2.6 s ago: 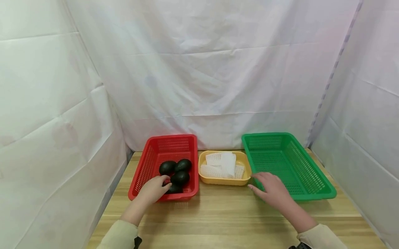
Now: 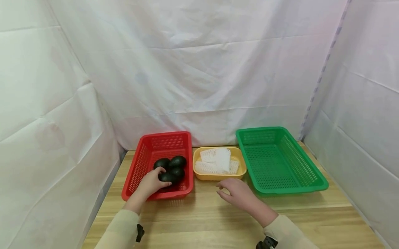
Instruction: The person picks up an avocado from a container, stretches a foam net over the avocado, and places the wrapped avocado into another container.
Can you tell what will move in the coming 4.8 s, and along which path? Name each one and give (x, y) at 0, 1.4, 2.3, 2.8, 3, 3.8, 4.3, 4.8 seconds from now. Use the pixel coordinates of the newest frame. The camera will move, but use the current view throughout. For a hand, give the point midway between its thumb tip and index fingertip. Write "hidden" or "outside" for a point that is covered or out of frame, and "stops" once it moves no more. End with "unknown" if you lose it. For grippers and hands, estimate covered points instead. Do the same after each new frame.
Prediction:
dark green avocado: (168, 179) (206, 181) (219, 189) (218, 190) (218, 190) (218, 189) stops
left hand: (168, 178) (204, 180) (214, 189) stops
right hand: (217, 191) (218, 184) (227, 190) (226, 191) (225, 191) (225, 190) stops

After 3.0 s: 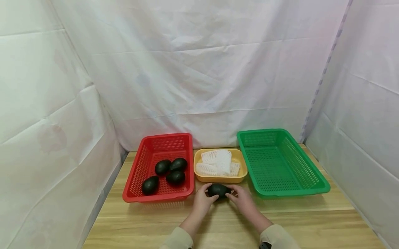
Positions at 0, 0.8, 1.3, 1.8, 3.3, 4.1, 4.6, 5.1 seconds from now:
white foam net sleeve: (224, 161) (224, 161) (224, 161) (224, 161) (224, 161) (224, 168) (221, 175) (219, 180)
left hand: (215, 191) (214, 191) (214, 192) (217, 191) (213, 183) (211, 187) (206, 185) (208, 187)
right hand: (226, 193) (226, 192) (228, 191) (227, 189) (226, 177) (231, 176) (236, 175) (236, 179)

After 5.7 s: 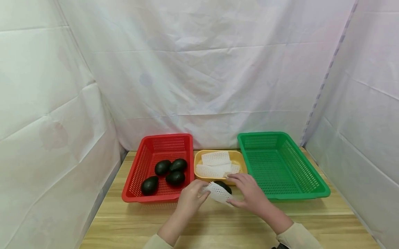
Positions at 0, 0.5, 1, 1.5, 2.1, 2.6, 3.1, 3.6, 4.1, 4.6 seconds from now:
dark green avocado: (223, 187) (223, 187) (223, 187) (223, 187) (218, 187) (218, 188) (218, 188) (219, 189) (219, 184) (210, 177)
white foam net sleeve: (220, 193) (225, 196) (226, 194) (232, 191) (237, 189) (237, 190) (238, 191) (240, 192) (241, 185) (241, 182)
left hand: (210, 191) (215, 195) (217, 193) (216, 193) (217, 188) (219, 188) (219, 189) (219, 188) (218, 181) (209, 174)
right hand: (227, 190) (223, 197) (229, 197) (237, 191) (242, 188) (242, 190) (242, 191) (244, 192) (247, 187) (247, 184)

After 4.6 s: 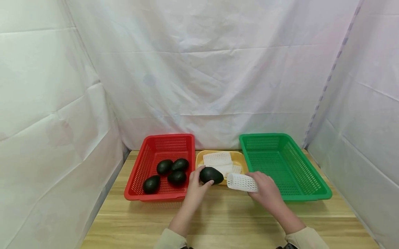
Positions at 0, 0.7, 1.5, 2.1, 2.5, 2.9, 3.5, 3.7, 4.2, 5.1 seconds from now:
white foam net sleeve: (242, 183) (235, 179) (229, 178) (226, 179) stops
right hand: (248, 185) (240, 182) (233, 181) (229, 182) (227, 182) (226, 182) (224, 181) stops

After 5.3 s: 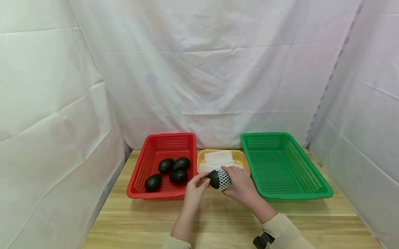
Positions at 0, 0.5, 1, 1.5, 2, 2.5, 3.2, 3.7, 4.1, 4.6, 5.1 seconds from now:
white foam net sleeve: (225, 178) (224, 178) (222, 180) (222, 181) (221, 181) (219, 181) (215, 175) (212, 171) (211, 170) (213, 170) (216, 169)
right hand: (222, 180) (220, 180) (219, 180) (217, 181) (217, 183) (218, 182) (216, 182) (220, 177) (223, 175) (227, 172) (223, 174)

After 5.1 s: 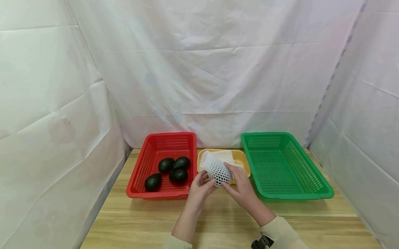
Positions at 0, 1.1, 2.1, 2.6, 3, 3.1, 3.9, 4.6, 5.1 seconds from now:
dark green avocado: (219, 174) (219, 172) (235, 170) (253, 169) (265, 161) (267, 160) (265, 156) (261, 159) (260, 161)
white foam net sleeve: (216, 169) (218, 168) (234, 165) (250, 165) (262, 157) (264, 156) (262, 151) (258, 156) (258, 156)
left hand: (213, 176) (214, 175) (228, 176) (246, 186) (263, 194) (266, 197) (267, 199) stops
right hand: (223, 174) (225, 172) (238, 168) (252, 165) (265, 156) (267, 154) (263, 152) (259, 156) (259, 157)

